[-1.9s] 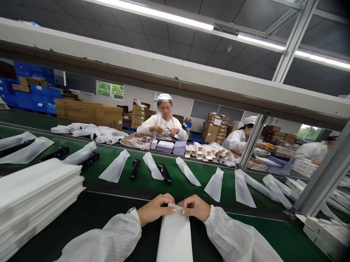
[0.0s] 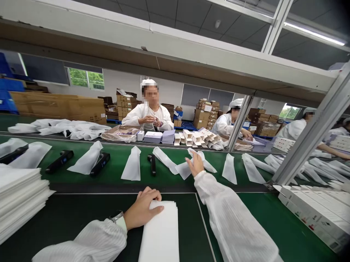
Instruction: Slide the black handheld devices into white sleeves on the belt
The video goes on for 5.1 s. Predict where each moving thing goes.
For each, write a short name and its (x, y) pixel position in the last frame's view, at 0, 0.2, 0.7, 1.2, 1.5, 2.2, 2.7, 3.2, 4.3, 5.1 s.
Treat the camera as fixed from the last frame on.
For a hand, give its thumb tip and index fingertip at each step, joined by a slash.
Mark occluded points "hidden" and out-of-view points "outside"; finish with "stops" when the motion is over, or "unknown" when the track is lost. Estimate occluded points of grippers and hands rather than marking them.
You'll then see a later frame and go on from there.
black handheld device: (153, 164) (153, 164) (153, 164) (168, 156) (168, 162) hidden hidden hidden hidden hidden
black handheld device: (100, 164) (100, 164) (100, 164) (100, 164) (100, 164) (100, 164) (100, 164) (100, 164) (168, 161) (170, 175)
white sleeve: (161, 233) (160, 234) (159, 229) (161, 225) (164, 216) (171, 196) (160, 195) (192, 164) (253, 165) (253, 165)
white sleeve: hidden hidden hidden hidden hidden hidden hidden (159, 225) (161, 219) (169, 209)
left hand: (162, 205)/(159, 206) (162, 202)/(159, 205) (164, 190)/(158, 202) (162, 189)/(160, 195) (166, 180)/(164, 185) (170, 154)/(168, 160) (168, 154)/(169, 160) (162, 185)/(160, 183) (165, 195)/(154, 202) (168, 185)/(162, 193)
right hand: (187, 160)/(189, 154) (164, 199)/(164, 196) (168, 183)/(169, 186) (168, 159)/(174, 147) (170, 168)/(173, 152) (183, 189)/(165, 166) (178, 197)/(164, 163) (200, 145)/(199, 142) (171, 167)/(172, 164) (175, 167)/(170, 168)

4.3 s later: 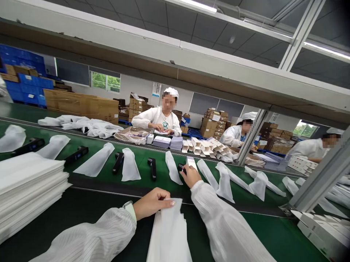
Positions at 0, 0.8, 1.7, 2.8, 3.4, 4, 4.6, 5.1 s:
black handheld device: (182, 169) (185, 184) hidden hidden hidden hidden hidden hidden
black handheld device: (153, 168) (153, 168) (153, 168) (184, 169) hidden hidden hidden hidden
black handheld device: (118, 162) (118, 162) (118, 162) (118, 162) (118, 162) (118, 162) (188, 169) (182, 176)
white sleeve: (173, 229) (184, 220) (252, 185) stops
white sleeve: hidden hidden (177, 225) (182, 219) (209, 181) (263, 185) stops
white sleeve: hidden hidden hidden hidden (171, 241) (171, 235) (174, 225) (186, 214)
left hand: (176, 203)/(164, 210) (180, 194)/(172, 201) (169, 206)/(166, 211) (178, 203)/(173, 206) (179, 206)/(177, 197) (171, 210)/(173, 200) (179, 206)/(173, 209) (182, 186)/(178, 191)
right hand: (181, 175)/(181, 171) (187, 175)/(181, 176) (173, 204)/(173, 194) (187, 164)/(194, 151) (213, 156)/(205, 163) (174, 209)/(175, 209) (186, 172)/(189, 165) (187, 173)/(182, 172)

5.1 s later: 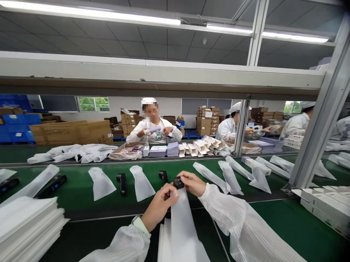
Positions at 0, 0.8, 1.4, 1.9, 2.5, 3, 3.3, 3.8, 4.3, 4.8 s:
black handheld device: (164, 177) (164, 177) (164, 177) (164, 177) (199, 173) (186, 171) (192, 184) hidden hidden hidden
white sleeve: (183, 222) (253, 176) stops
white sleeve: hidden (179, 239) (176, 243) (173, 240) (191, 230) (207, 232) (205, 222) (194, 233) (200, 227) (245, 178)
left hand: (179, 194)/(177, 200) (176, 222)/(173, 217) (180, 216)/(177, 220) (185, 219)/(183, 223) (183, 210)/(177, 219) (189, 209)/(184, 215) (193, 195)/(190, 201) (197, 192)/(195, 198) (195, 189)/(194, 196) (177, 220)/(172, 223)
right hand: (182, 179)/(178, 179) (176, 221)/(173, 202) (184, 230)/(186, 228) (185, 219)/(183, 218) (197, 175)/(200, 167) (189, 166)/(196, 150) (197, 177)/(191, 178) (197, 191)/(188, 190) (200, 198)/(187, 207) (221, 167)/(220, 164)

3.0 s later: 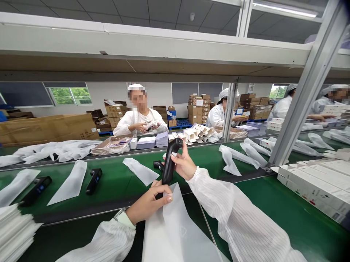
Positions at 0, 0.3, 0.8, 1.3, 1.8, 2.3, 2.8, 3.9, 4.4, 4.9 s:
black handheld device: (171, 160) (176, 173) hidden hidden hidden hidden hidden hidden hidden hidden
black handheld device: (159, 166) (159, 166) (159, 166) (159, 166) (159, 166) (159, 166) (196, 160) hidden hidden hidden
white sleeve: (179, 226) (173, 218) (166, 228) (172, 222) (229, 162) (252, 153) stops
white sleeve: hidden hidden hidden hidden (133, 228) (141, 223) (104, 232) (195, 165) (220, 167) (220, 167)
white sleeve: hidden hidden hidden hidden hidden hidden hidden (164, 236) (161, 238) (154, 215)
left hand: (174, 197)/(169, 203) (177, 183)/(175, 190) (181, 180)/(180, 186) (178, 177)/(178, 185) (163, 209)/(159, 212) (166, 206)/(166, 197) (161, 196)/(151, 204) (164, 216)/(162, 205) (159, 206)/(158, 201) (159, 202)/(153, 211)
right hand: (172, 155)/(181, 138) (181, 166)/(175, 167) (182, 179)/(174, 179) (184, 186)/(171, 196) (208, 153)/(207, 151) (165, 199)/(164, 199) (198, 162)/(198, 154) (197, 141)/(195, 142) (161, 207)/(160, 205) (169, 176)/(169, 175)

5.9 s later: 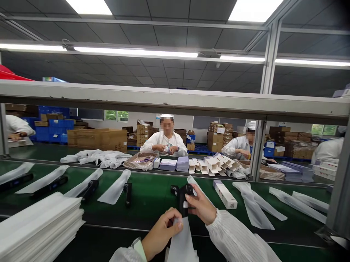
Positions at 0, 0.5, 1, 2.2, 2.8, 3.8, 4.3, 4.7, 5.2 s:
black handheld device: (175, 191) (175, 191) (175, 191) (191, 196) (184, 203) hidden hidden hidden hidden
black handheld device: (128, 194) (128, 194) (128, 194) (128, 194) (128, 194) (128, 194) (128, 194) (200, 194) hidden
white sleeve: (182, 240) (210, 202) (255, 206) (255, 206) (255, 206) (255, 206) (255, 206) hidden hidden
white sleeve: hidden (184, 254) (182, 248) (176, 250) (181, 237) (217, 201) stops
left hand: (184, 220)/(180, 226) (186, 236)/(183, 222) (181, 244)/(177, 246) (184, 236)/(178, 240) (183, 213)/(179, 222) (180, 236)/(178, 239) (186, 241)/(175, 247) (187, 237)/(183, 241) (187, 203)/(184, 208)
right hand: (188, 194)/(185, 187) (212, 176)/(209, 181) (185, 229)/(182, 220) (193, 189)/(199, 176) (189, 197)/(187, 200) (179, 249)/(180, 243) (189, 233)/(190, 237) (200, 189)/(205, 177) (187, 230)/(181, 227)

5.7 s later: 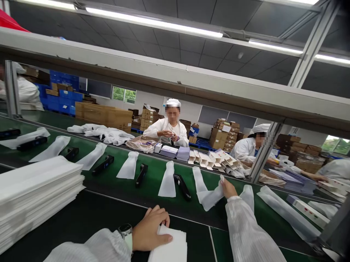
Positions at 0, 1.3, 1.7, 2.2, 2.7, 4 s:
black handheld device: (183, 186) (200, 177) (188, 184) hidden hidden hidden
white sleeve: (213, 196) (244, 197) (244, 197) (244, 197) (244, 197) hidden
white sleeve: (170, 246) (173, 246) (176, 234) (187, 225) (232, 192) hidden
white sleeve: hidden hidden hidden hidden (173, 242) (174, 230)
left hand: (169, 240)/(166, 232) (180, 223)/(170, 225) (183, 201)/(177, 208) (182, 188)/(180, 195) (168, 241)/(167, 232) (178, 215)/(175, 219)
right hand: (223, 177)/(221, 177) (200, 175)/(210, 165) (191, 186)/(190, 173) (191, 196)/(187, 205) (232, 171)/(230, 172) unknown

